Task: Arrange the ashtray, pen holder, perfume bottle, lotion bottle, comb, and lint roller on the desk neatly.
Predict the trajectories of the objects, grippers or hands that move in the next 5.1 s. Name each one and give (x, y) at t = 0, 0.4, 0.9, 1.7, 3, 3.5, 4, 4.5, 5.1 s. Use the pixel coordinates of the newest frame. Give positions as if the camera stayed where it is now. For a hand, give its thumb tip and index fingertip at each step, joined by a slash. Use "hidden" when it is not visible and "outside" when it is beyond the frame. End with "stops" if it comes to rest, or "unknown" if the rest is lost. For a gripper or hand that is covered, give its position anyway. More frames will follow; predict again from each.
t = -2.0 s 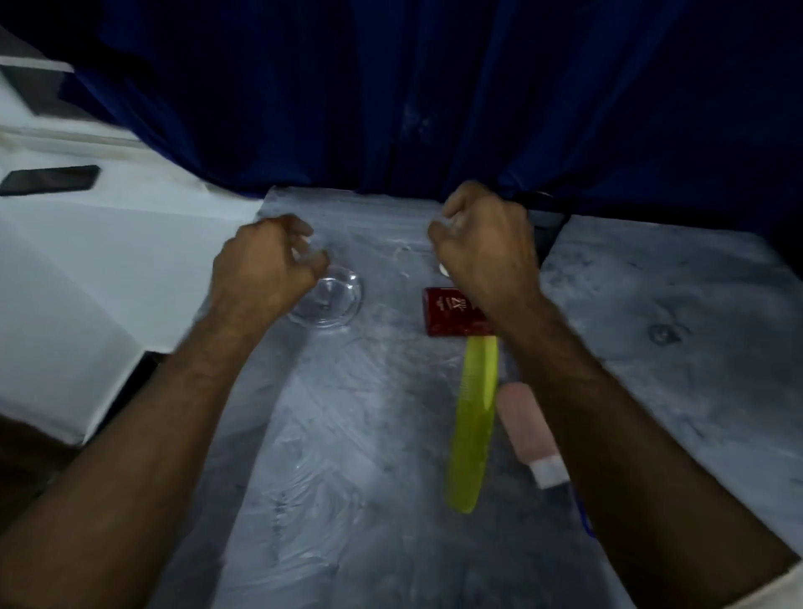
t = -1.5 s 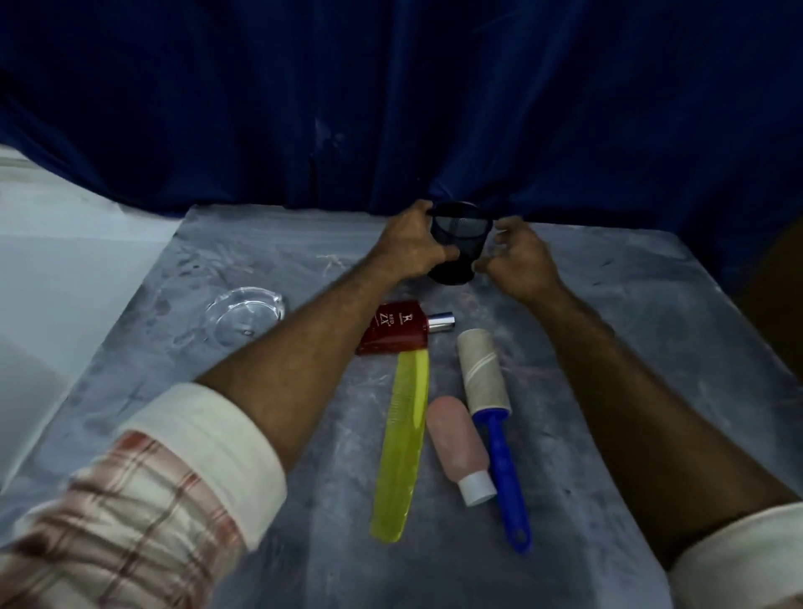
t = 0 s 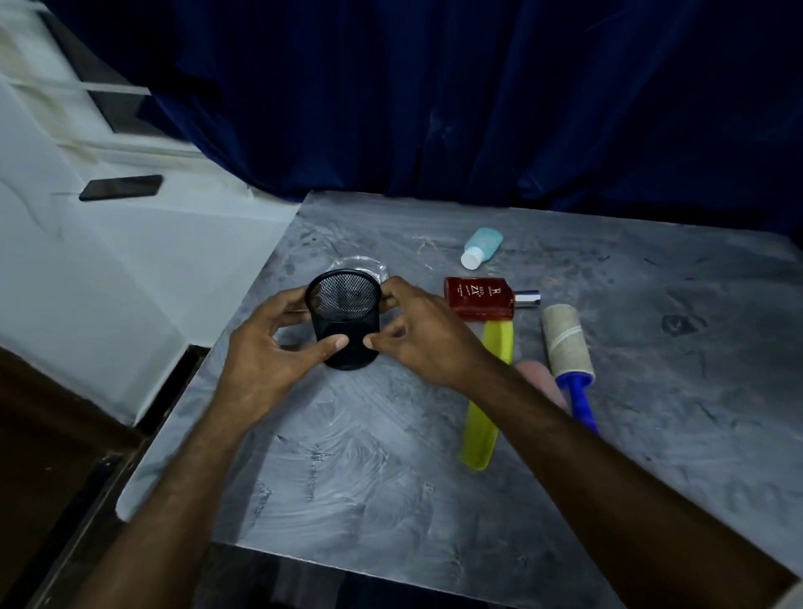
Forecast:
red perfume bottle: (484, 299) (484, 299) (484, 299) (502, 299) (446, 255) (439, 258) (437, 260) stops
left hand: (344, 341)/(321, 292) (344, 339)/(319, 289) (348, 343)/(316, 295) (498, 319)/(490, 264) (451, 294)/(417, 261) (455, 293)/(411, 256) (453, 300)/(411, 257) (457, 293)/(412, 256) (486, 364)/(478, 334)
right hand: (365, 339)/(372, 298) (366, 334)/(370, 293) (369, 340)/(371, 296) (539, 294)/(530, 281) (441, 287)/(444, 247) (443, 285)/(443, 246) (440, 285)/(441, 243) (440, 285)/(442, 243) (537, 322)/(551, 318)

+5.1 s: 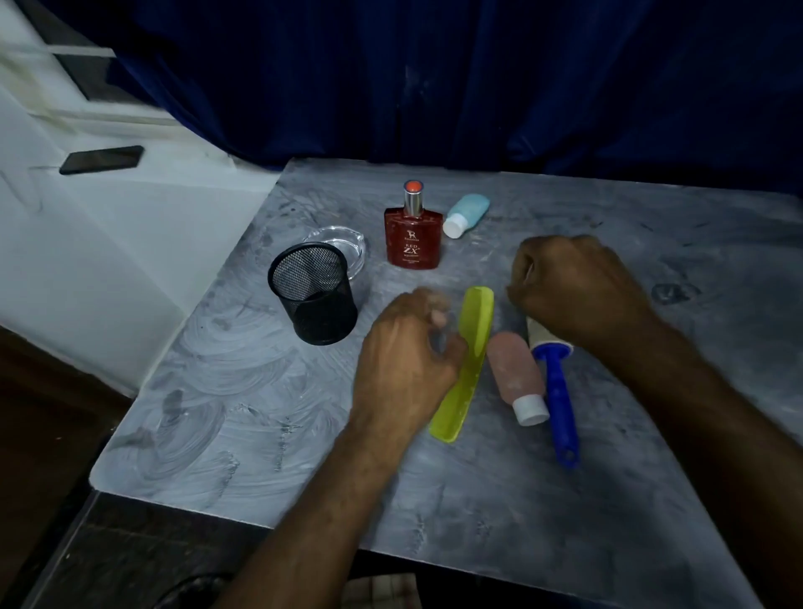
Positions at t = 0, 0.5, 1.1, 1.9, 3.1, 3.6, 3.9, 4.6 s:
pink lotion bottle: (516, 375) (508, 376) (516, 394) (536, 274) (440, 269) (440, 257) (425, 265) (407, 266)
yellow comb: (465, 364) (466, 355) (467, 348) (565, 373) (593, 388) stops
left hand: (455, 335)/(449, 304) (481, 393)/(432, 358) (469, 377)/(451, 356) (559, 373)/(537, 377) (443, 284)/(402, 252) (419, 269)/(421, 260) (401, 282)/(400, 257) (419, 316)/(379, 256)
right hand: (512, 291)/(527, 287) (494, 351)/(513, 332) (482, 355)/(506, 323) (541, 237)/(569, 234) (435, 251)/(459, 240) (439, 281)/(448, 254) (415, 291)/(425, 249) (412, 284)/(415, 258)

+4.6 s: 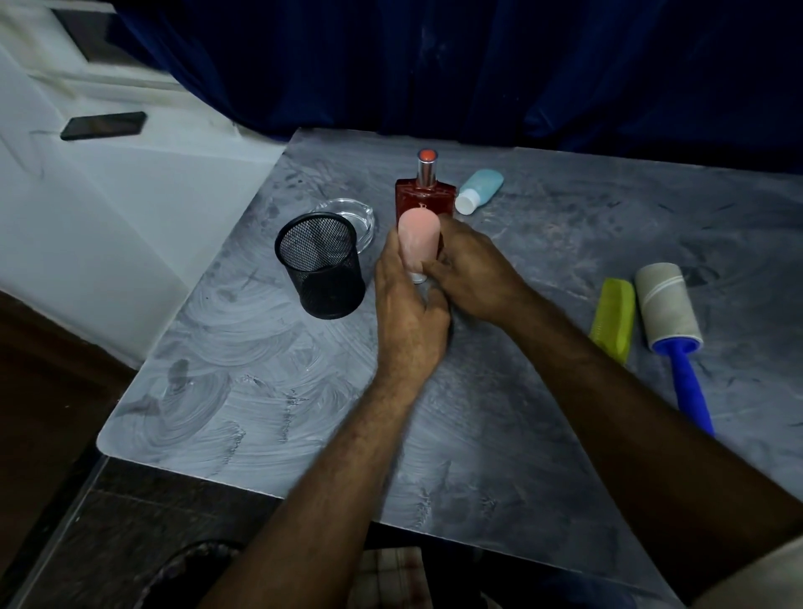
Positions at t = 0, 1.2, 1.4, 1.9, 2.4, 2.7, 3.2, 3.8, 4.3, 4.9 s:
light blue lotion bottle: (479, 190) (479, 190) (485, 186) (480, 184) (519, 188) (480, 249) (409, 280) (414, 285) (409, 290) (409, 293)
left hand: (430, 293)/(390, 230) (519, 340)/(452, 262) (543, 319)/(488, 245) (527, 291)/(481, 236) (522, 288)/(474, 219) (480, 320)/(440, 239) (424, 328)/(390, 262) (427, 335)/(396, 268) (420, 338)/(392, 271) (462, 405)/(459, 326)
right hand: (423, 260)/(427, 234) (510, 210)/(510, 205) (489, 181)/(512, 181) (459, 190)/(508, 161) (493, 216)/(500, 213) (463, 281)/(476, 252) (405, 304)/(420, 269) (409, 306)/(424, 277) (403, 313)/(422, 289) (535, 316)/(533, 299)

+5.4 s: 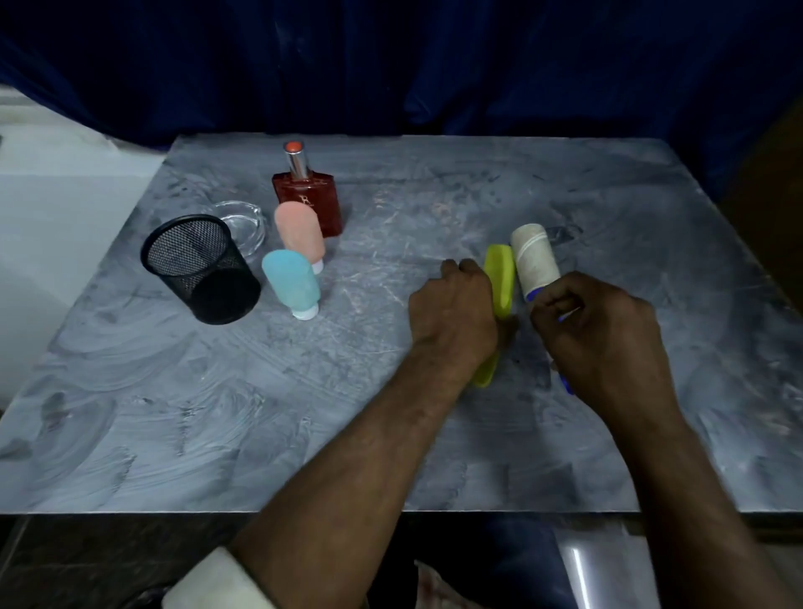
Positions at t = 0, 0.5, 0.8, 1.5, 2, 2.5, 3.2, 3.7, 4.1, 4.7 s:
yellow comb: (498, 308) (474, 289) (436, 294) (373, 289) (364, 285) (365, 284) (360, 284) (361, 272) stops
left hand: (519, 319)/(465, 272) (485, 288)/(470, 289) (436, 276)/(433, 292) (390, 336)/(359, 286) (377, 331)/(347, 282) (375, 330)/(347, 284) (369, 331)/(345, 288) (428, 315)/(410, 259) (533, 316)/(530, 298) (545, 326)/(549, 317)
right hand: (542, 303)/(541, 310) (525, 306)/(528, 305) (447, 258)/(469, 245) (383, 261)/(390, 238) (374, 253)/(380, 232) (378, 249)/(379, 231) (376, 250)/(381, 235) (417, 231)/(431, 218) (576, 272)/(588, 273) (557, 302)/(566, 313)

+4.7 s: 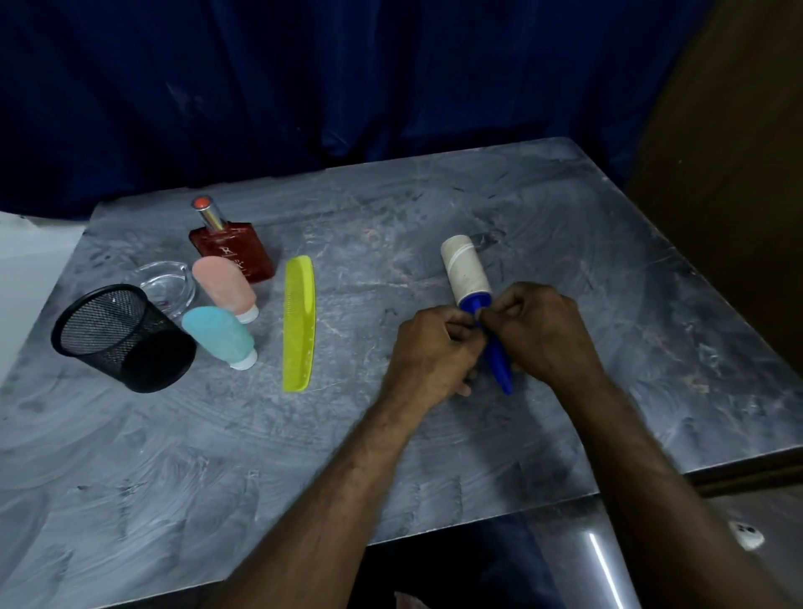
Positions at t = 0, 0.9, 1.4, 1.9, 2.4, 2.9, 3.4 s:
lint roller with blue handle: (476, 304) (337, 303) (336, 309) (332, 309) (329, 310) stops
left hand: (477, 333)/(480, 323) (346, 334)/(340, 304) (336, 339)/(343, 310) (339, 337)/(337, 309) (344, 338)/(331, 304) (354, 350)/(333, 304) (348, 346)/(327, 306)
right hand: (483, 308)/(493, 317) (346, 311)/(349, 321) (347, 315)/(347, 325) (351, 311)/(353, 322) (350, 311)/(352, 324) (332, 323)/(340, 330) (330, 320)/(341, 331)

